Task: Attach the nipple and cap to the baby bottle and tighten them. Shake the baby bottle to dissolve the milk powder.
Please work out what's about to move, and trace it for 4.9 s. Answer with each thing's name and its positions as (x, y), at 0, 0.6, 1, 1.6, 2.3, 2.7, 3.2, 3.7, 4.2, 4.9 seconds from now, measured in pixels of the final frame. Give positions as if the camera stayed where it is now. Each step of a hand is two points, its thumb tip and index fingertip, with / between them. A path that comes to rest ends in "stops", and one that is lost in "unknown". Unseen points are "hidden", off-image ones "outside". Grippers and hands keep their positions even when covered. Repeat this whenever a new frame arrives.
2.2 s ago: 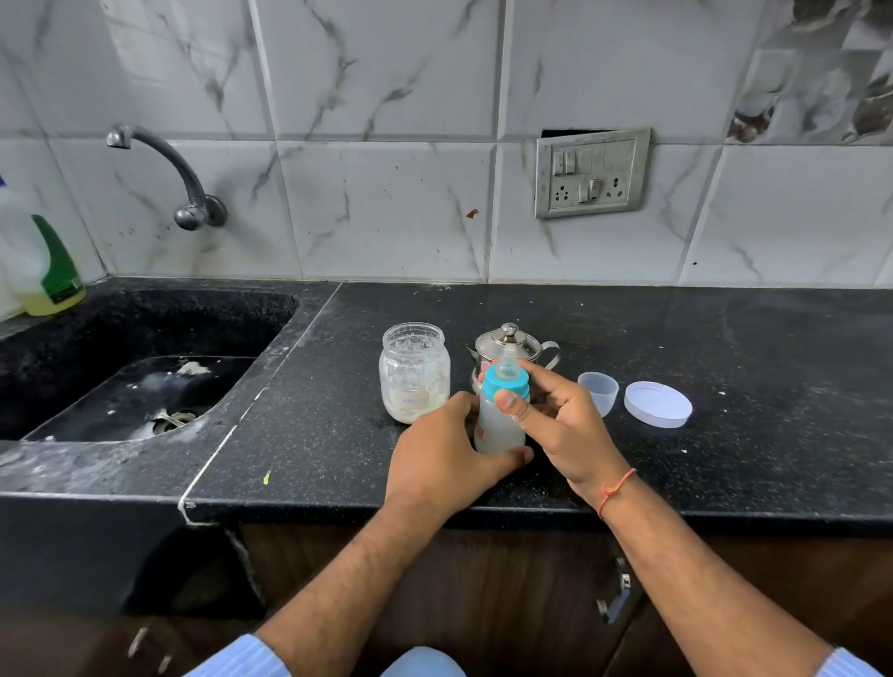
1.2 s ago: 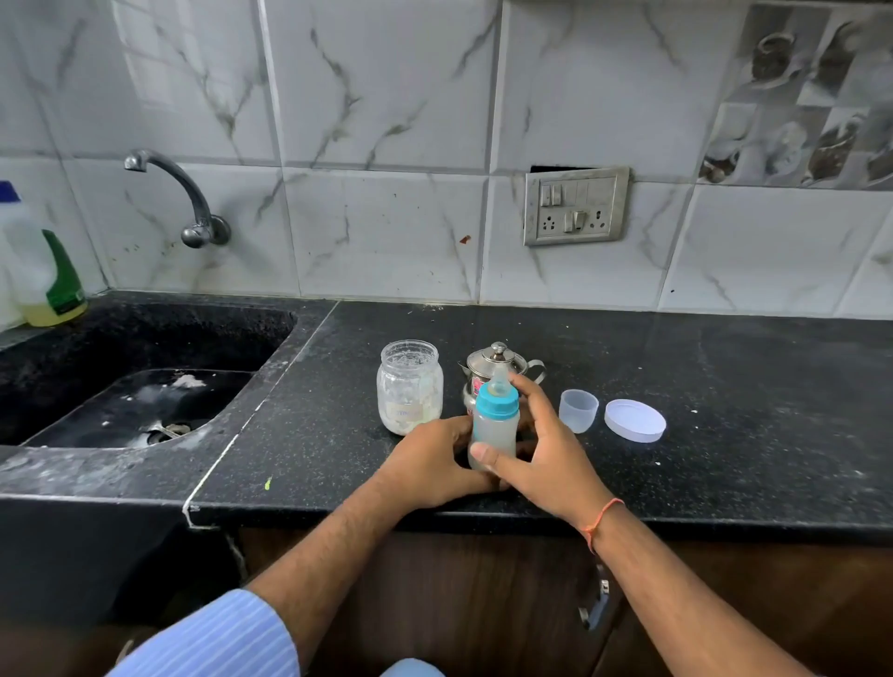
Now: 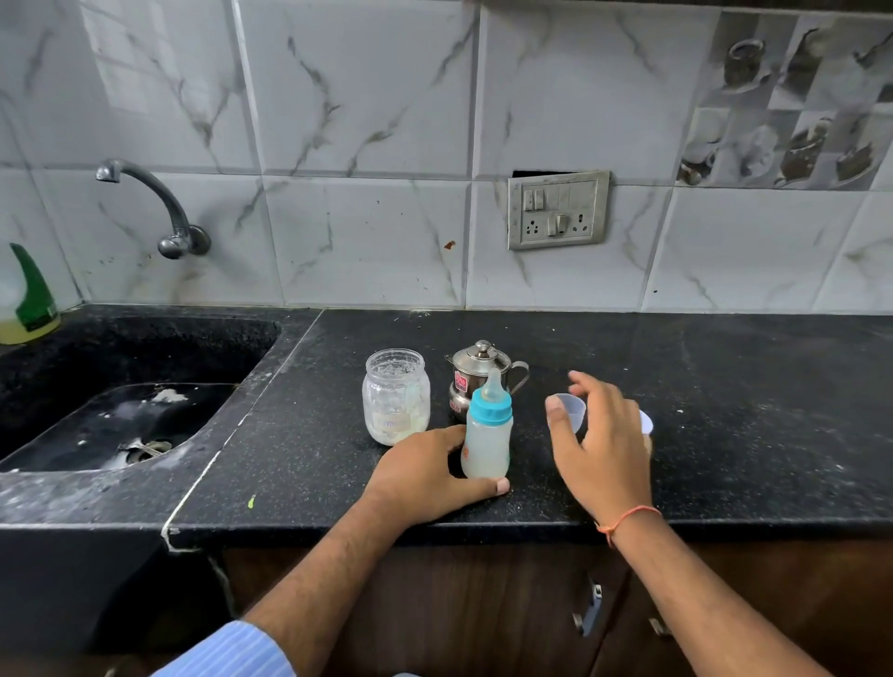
baby bottle: (487, 447) (488, 442) (487, 444) (488, 443) (487, 446) (555, 391) (525, 406) (496, 437) (523, 409) (544, 398)
bottle nipple with blue screw ring: (490, 403) (490, 405) (488, 407) (487, 412) (490, 413) (602, 378) (568, 380) (520, 396) (563, 381) (591, 384)
clear plastic bottle cap: (569, 412) (544, 398) (507, 372) (490, 386) (491, 389) (620, 375) (586, 373) (532, 379) (580, 371) (609, 379)
left hand: (508, 483)/(482, 441) (506, 473)/(483, 423) (506, 473)/(483, 422) (507, 474)/(485, 426) (501, 488)/(491, 431) (511, 500)/(471, 390) (514, 498)/(465, 390) (513, 498)/(469, 395) (510, 482)/(479, 418) (507, 482)/(475, 406)
right hand: (551, 403)/(574, 374) (531, 426)/(541, 380) (504, 406)/(510, 351) (491, 410)/(479, 356) (471, 469)/(509, 359) (542, 394)/(604, 358) (521, 398)/(569, 356) (503, 414)/(547, 360) (527, 400)/(579, 363) (537, 399)/(586, 368)

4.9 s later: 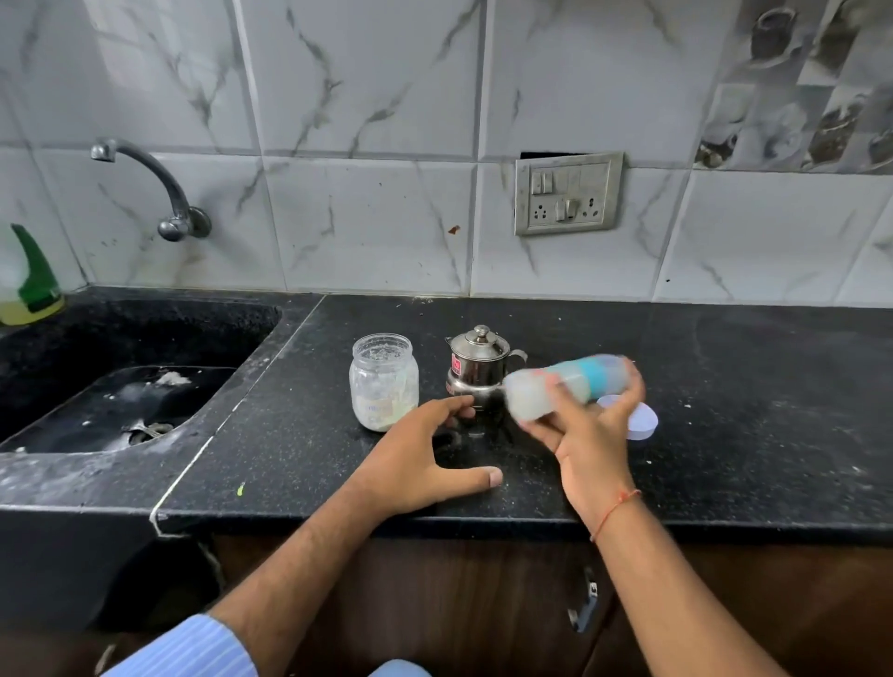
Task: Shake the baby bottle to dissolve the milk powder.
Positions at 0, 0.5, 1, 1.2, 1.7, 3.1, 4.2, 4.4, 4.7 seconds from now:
baby bottle: (544, 391) (543, 392) (496, 425) (504, 413) (501, 422) (500, 420) (529, 403) (562, 388) (539, 402)
bottle nipple with blue screw ring: (593, 377) (592, 380) (522, 384) (535, 379) (529, 383) (531, 383) (571, 381) (613, 386) (584, 382)
clear plastic bottle cap: (613, 373) (610, 376) (535, 368) (549, 367) (544, 368) (545, 368) (590, 373) (634, 387) (603, 375)
right hand: (536, 392)/(589, 361) (538, 386)/(588, 357) (500, 399)/(546, 351) (511, 391)/(553, 352) (507, 401)/(552, 354) (508, 399)/(553, 354) (531, 388)/(580, 358) (556, 380)/(607, 364) (547, 386)/(596, 360)

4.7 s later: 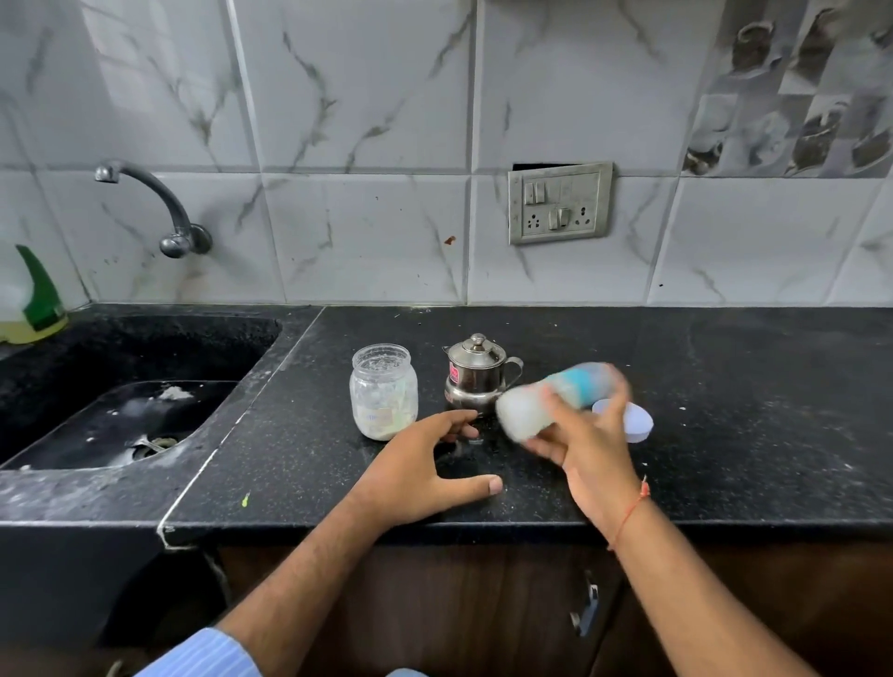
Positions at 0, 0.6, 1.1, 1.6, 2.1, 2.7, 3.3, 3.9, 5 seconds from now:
baby bottle: (534, 408) (525, 405) (534, 396) (539, 393) (542, 394) (501, 432) (534, 393) (487, 428) (543, 389)
bottle nipple with blue screw ring: (578, 387) (564, 381) (578, 381) (585, 383) (588, 384) (527, 393) (580, 384) (514, 393) (588, 381)
clear plastic bottle cap: (596, 380) (584, 371) (598, 374) (606, 377) (607, 380) (541, 378) (601, 379) (528, 378) (608, 380)
left hand: (500, 483)/(476, 411) (500, 483)/(476, 411) (500, 483)/(478, 410) (500, 483)/(476, 410) (501, 484)/(476, 411) (501, 484)/(474, 410) (499, 481)/(477, 410) (492, 472)/(473, 424) (496, 487)/(457, 387)
right hand: (541, 391)/(589, 365) (532, 394)/(579, 362) (539, 386)/(588, 362) (544, 386)/(590, 365) (543, 386)/(589, 367) (508, 400)/(545, 364) (538, 385)/(580, 367) (478, 402)/(529, 357) (531, 386)/(580, 358)

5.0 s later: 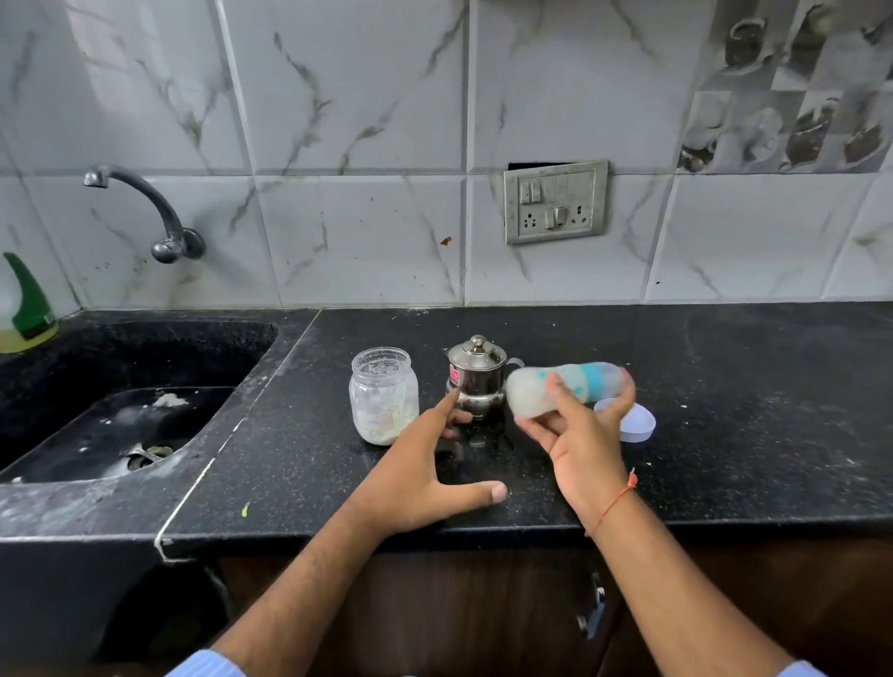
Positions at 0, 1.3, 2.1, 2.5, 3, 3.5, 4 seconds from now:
baby bottle: (546, 389) (490, 428) (511, 400) (489, 428) (500, 418) (508, 406) (525, 394)
bottle nipple with blue screw ring: (592, 381) (516, 388) (553, 377) (516, 390) (533, 384) (545, 380) (568, 377)
clear plastic bottle cap: (611, 380) (530, 371) (572, 369) (530, 374) (549, 371) (563, 368) (587, 371)
right hand: (534, 387)/(582, 358) (494, 409)/(539, 360) (513, 397)/(568, 360) (496, 407)/(538, 362) (506, 402)/(551, 362) (515, 396)/(561, 361) (525, 389)/(571, 364)

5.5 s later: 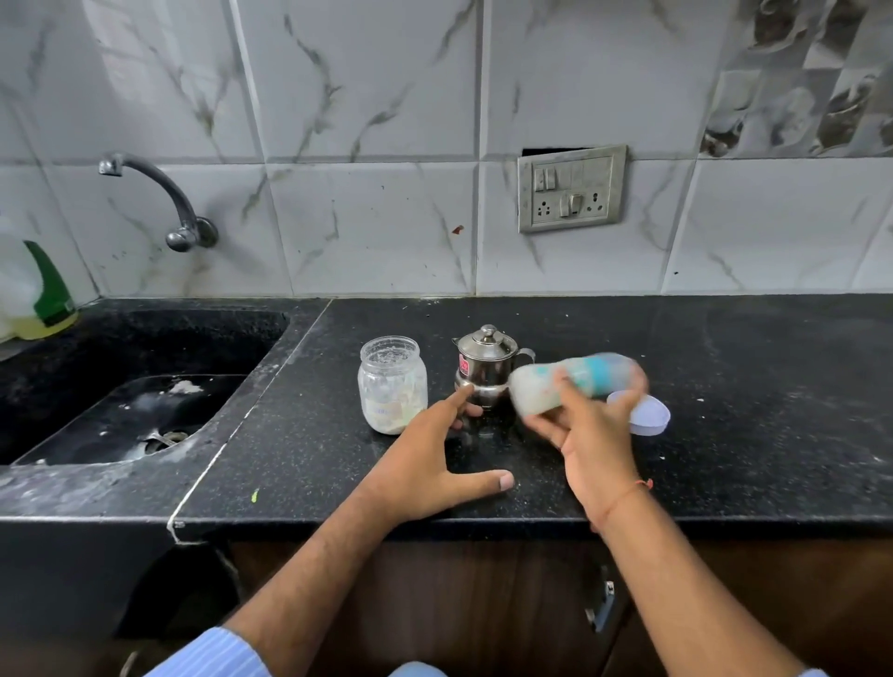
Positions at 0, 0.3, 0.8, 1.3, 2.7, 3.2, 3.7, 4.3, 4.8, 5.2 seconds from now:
baby bottle: (548, 387) (508, 417) (510, 415) (523, 400) (539, 387) (490, 412) (491, 412) (490, 412) (519, 390) (513, 423)
bottle nipple with blue screw ring: (597, 375) (538, 379) (539, 378) (558, 371) (582, 369) (518, 372) (520, 373) (522, 382) (533, 383) (541, 383)
clear plastic bottle cap: (618, 371) (552, 363) (553, 362) (577, 360) (602, 362) (532, 357) (533, 358) (533, 374) (544, 372) (552, 371)
left hand: (510, 475)/(469, 382) (509, 476)/(470, 384) (509, 478)/(470, 387) (511, 478)/(470, 386) (512, 480)/(473, 385) (495, 448)/(477, 406) (478, 424)/(491, 405) (480, 449)/(478, 386) (499, 444)/(474, 374) (511, 498)/(475, 376)
right hand: (547, 377)/(595, 359) (519, 392)/(560, 352) (519, 393)/(559, 351) (530, 386)/(574, 354) (535, 387)/(582, 354) (510, 379)/(543, 333) (505, 402)/(513, 362) (510, 388)/(518, 357) (546, 374)/(519, 377) (544, 378)/(546, 365)

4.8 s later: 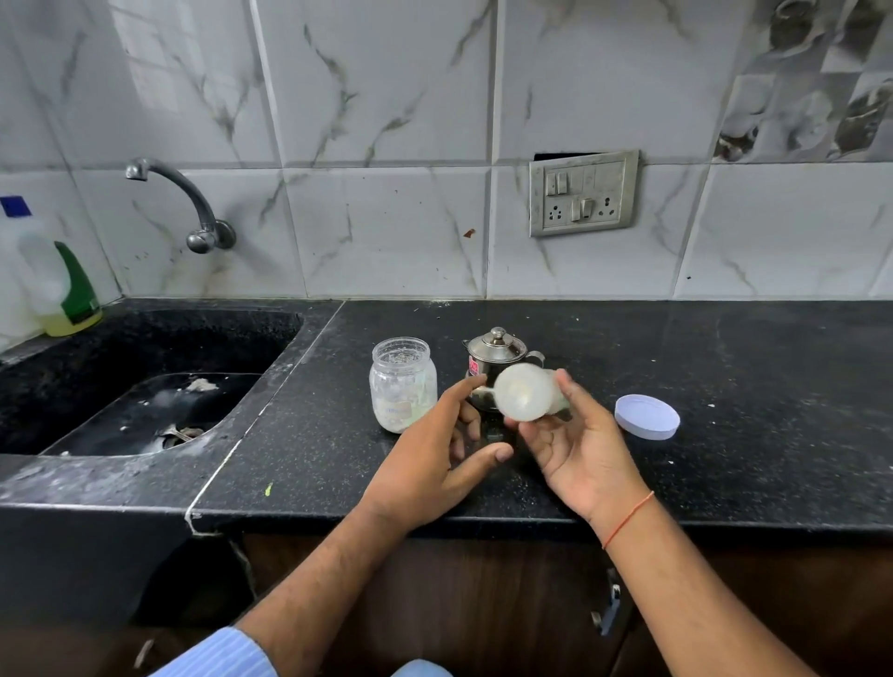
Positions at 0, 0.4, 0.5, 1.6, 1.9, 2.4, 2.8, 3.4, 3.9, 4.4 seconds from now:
baby bottle: (527, 392) (521, 424) (555, 388) (565, 389) (529, 409) (516, 428) (537, 399) (528, 406) (553, 387) (508, 418)
bottle nipple with blue screw ring: (542, 385) (550, 385) (589, 393) (615, 390) (573, 382) (547, 392) (585, 383) (571, 383) (602, 385) (545, 386)
clear plastic bottle cap: (553, 375) (561, 374) (567, 375) (634, 391) (588, 375) (561, 379) (603, 376) (592, 374) (622, 384) (560, 374)
left hand: (507, 445)/(483, 375) (518, 498)/(484, 377) (519, 497)/(483, 378) (520, 486)/(484, 383) (518, 491)/(492, 391) (517, 487)/(491, 393) (518, 485)/(493, 389) (516, 485)/(491, 392) (519, 487)/(494, 393) (504, 458)/(489, 417)
right hand: (554, 376)/(527, 379) (553, 380)/(554, 368) (568, 381)/(568, 371) (572, 378)/(602, 366) (556, 377)/(579, 361) (542, 385)/(566, 360) (560, 379)/(584, 362) (554, 381)/(582, 363) (562, 376)/(590, 364) (525, 384)/(552, 353)

